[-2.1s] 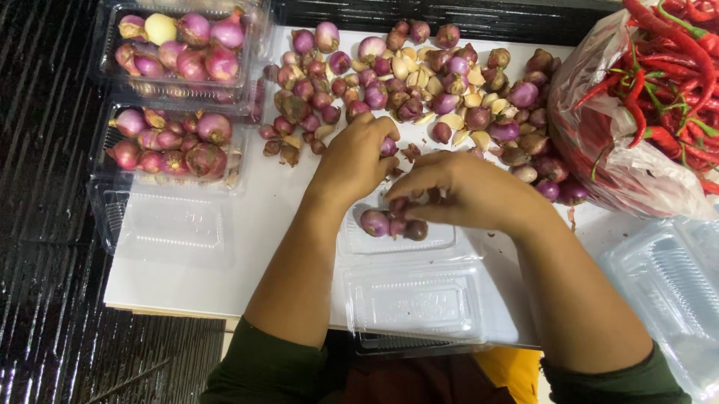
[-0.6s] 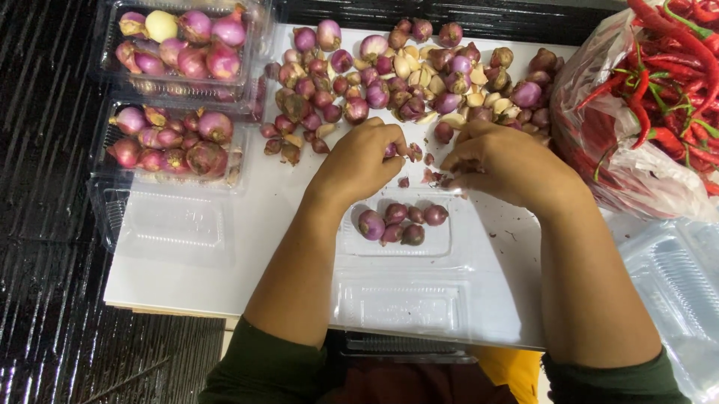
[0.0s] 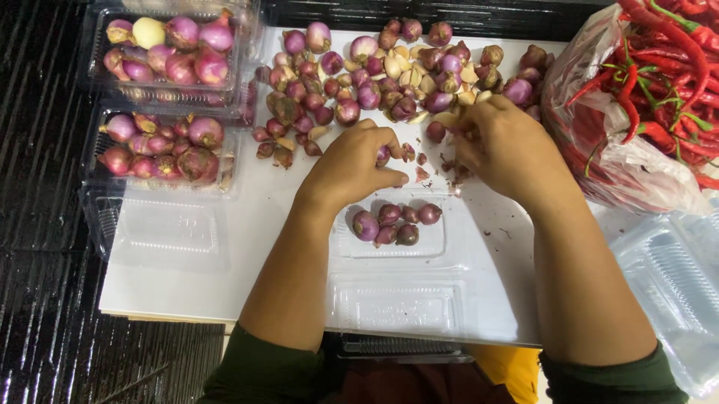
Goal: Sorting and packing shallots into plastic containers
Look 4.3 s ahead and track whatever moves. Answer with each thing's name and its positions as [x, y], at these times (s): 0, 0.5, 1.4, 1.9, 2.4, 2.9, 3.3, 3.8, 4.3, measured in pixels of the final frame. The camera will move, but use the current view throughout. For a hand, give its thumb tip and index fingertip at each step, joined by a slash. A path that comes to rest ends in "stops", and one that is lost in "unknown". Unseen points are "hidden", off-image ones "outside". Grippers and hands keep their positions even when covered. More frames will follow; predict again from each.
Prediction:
purple shallot: [382, 155] [389, 156] [375, 213] stops
small red shallot: [435, 131] [435, 131] [435, 131] [435, 131] [435, 131] [430, 129] [417, 126] [391, 146] hidden
left hand: [398, 184]/[393, 162] [401, 180]/[399, 157] [395, 178]/[395, 178] [402, 191]/[403, 182] [399, 162]/[405, 145] [397, 161]/[404, 144] [422, 145]/[418, 119] [399, 158]/[400, 136] [398, 134]/[409, 128]
right hand: [454, 147]/[466, 133] [442, 160]/[447, 136] [415, 183]/[406, 174] [456, 141]/[457, 127] [435, 172]/[437, 157] [441, 145]/[434, 120] [412, 146]/[419, 117] [408, 164]/[411, 138] [393, 185]/[384, 157]

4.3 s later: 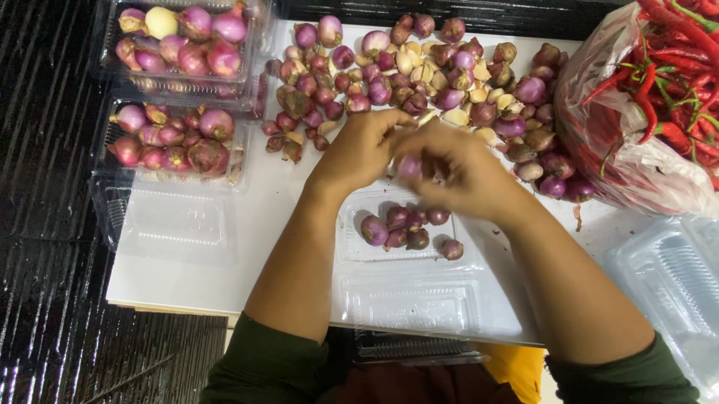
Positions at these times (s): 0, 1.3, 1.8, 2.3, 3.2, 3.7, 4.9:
round reddish shallot: [452, 249] [452, 249] [452, 249] [452, 249] hidden hidden [430, 121]
pinkish purple shallot: [409, 167] [449, 144] stops
left hand: [409, 129]/[420, 124] [410, 192]/[409, 188] [410, 195]/[420, 189] [416, 182]/[428, 147] [406, 168]/[416, 149] [393, 176]/[405, 164] [424, 135]/[437, 103]
right hand: [403, 181]/[395, 153] [437, 226]/[420, 205] [408, 245]/[396, 230] [419, 181]/[415, 163] [447, 244]/[443, 233] [443, 176]/[420, 169] [433, 121]/[436, 115]

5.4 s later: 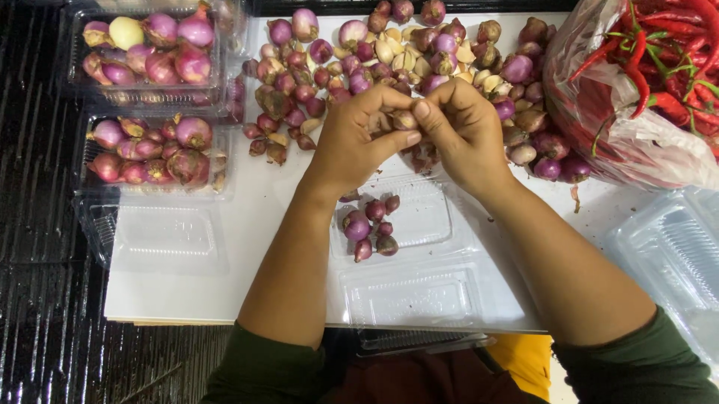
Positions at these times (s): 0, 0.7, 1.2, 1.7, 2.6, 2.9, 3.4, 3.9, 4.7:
round reddish shallot: [403, 119] [398, 114] [396, 113] [405, 123] hidden hidden [419, 225] stops
dark brownish shallot: [386, 245] [386, 245] [386, 245] [386, 245] [378, 249] [380, 239] [405, 113] [400, 121] [397, 118]
left hand: [419, 137]/[419, 104] [414, 131]/[405, 100] [409, 130]/[400, 102] [417, 139]/[416, 113] [399, 118]/[394, 114] [400, 118]/[396, 116] [410, 120]/[410, 89] [416, 140]/[400, 116] [403, 132]/[404, 101]
right hand: [414, 108]/[421, 110] [418, 109]/[418, 98] [413, 119]/[416, 110] [400, 136]/[412, 111] [386, 266]/[381, 249] [397, 245]/[375, 244] [405, 132]/[413, 95] [414, 121]/[416, 109] [402, 127]/[409, 111]

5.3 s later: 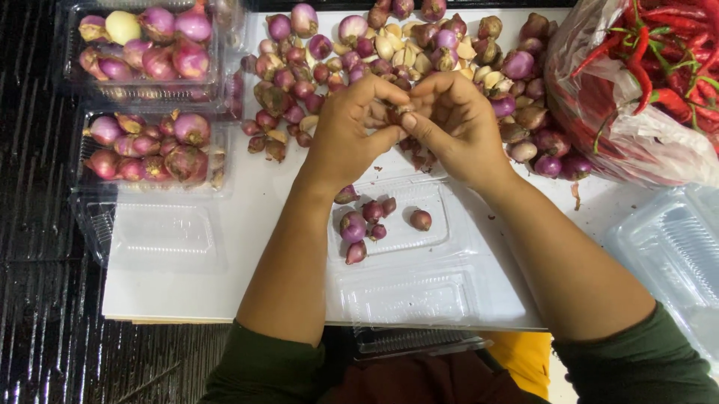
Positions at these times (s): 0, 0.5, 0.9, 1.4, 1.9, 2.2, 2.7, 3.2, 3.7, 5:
dark brownish shallot: [399, 113] [405, 117] [401, 115] [400, 120] [406, 121] [407, 121] [401, 113] [407, 113] hidden [396, 233]
left hand: [410, 127]/[407, 104] [415, 131]/[398, 114] [396, 99]/[387, 111] [398, 101]/[386, 116] [411, 114]/[406, 109] [410, 116]/[406, 108] [402, 115]/[412, 93] [397, 111]/[405, 93] [393, 100]/[390, 108] [376, 92]/[369, 102]
right hand: [405, 120]/[415, 103] [422, 103]/[414, 108] [401, 134]/[402, 100] [401, 134]/[401, 105] [409, 131]/[408, 109] [410, 132]/[411, 107] [413, 112]/[416, 105] [414, 116]/[412, 96] [405, 186]/[400, 173] [341, 227]/[355, 185]

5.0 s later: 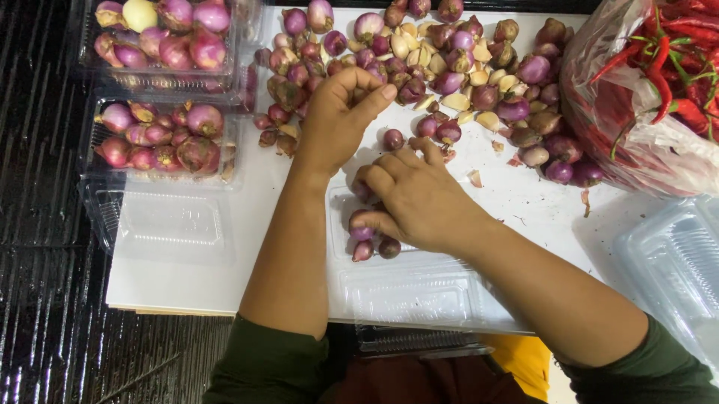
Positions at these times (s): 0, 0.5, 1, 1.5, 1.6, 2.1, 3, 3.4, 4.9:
clear plastic clamshell container: [406, 258] [406, 258] [408, 244] [427, 253] stops
purple shallot: [362, 187] [371, 185] hidden hidden hidden hidden [427, 106] [419, 108] [428, 102]
left hand: [393, 89]/[386, 99] [398, 96]/[390, 103] [404, 96]/[400, 105] [410, 117]/[401, 137] [408, 117]/[398, 138] [406, 98]/[404, 115] [415, 111]/[426, 90] [426, 117]/[431, 94] [418, 106]/[418, 96]
right hand: [352, 223]/[367, 182] [363, 190]/[379, 174] [379, 174]/[381, 165] [393, 170]/[392, 163] [393, 170]/[392, 162] [401, 151]/[394, 137] [443, 101]/[445, 95] [434, 112]/[439, 93] [442, 106]/[435, 79]

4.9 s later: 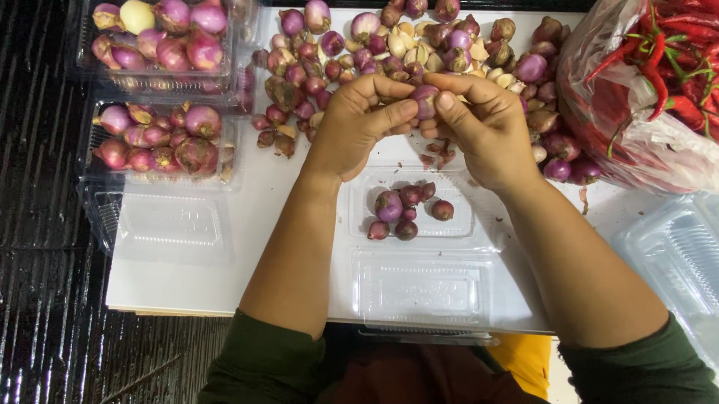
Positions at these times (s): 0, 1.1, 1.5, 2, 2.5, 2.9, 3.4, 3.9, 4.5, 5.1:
purple shallot: [424, 101] [420, 126] [434, 228] [428, 232] stops
pinkish purple shallot: [449, 129] [449, 129] [449, 129] [446, 123] [442, 117] [418, 109] [415, 115] [412, 111] [412, 116] hidden
left hand: [414, 105]/[413, 95] [420, 116]/[408, 116] [429, 142]/[423, 155] [423, 144]/[423, 148] [424, 127]/[424, 112] [414, 109]/[417, 122] [425, 134]/[421, 109] [424, 132]/[416, 99] [424, 139]/[422, 107] [411, 149]/[400, 149]
right hand: [438, 104]/[429, 78] [421, 148]/[427, 120] [441, 249]/[423, 234] [437, 137]/[435, 126] [423, 128]/[433, 109] [424, 118]/[423, 89] [427, 116]/[426, 109] [421, 132]/[428, 98] [432, 114]/[433, 98] [440, 189]/[433, 178]

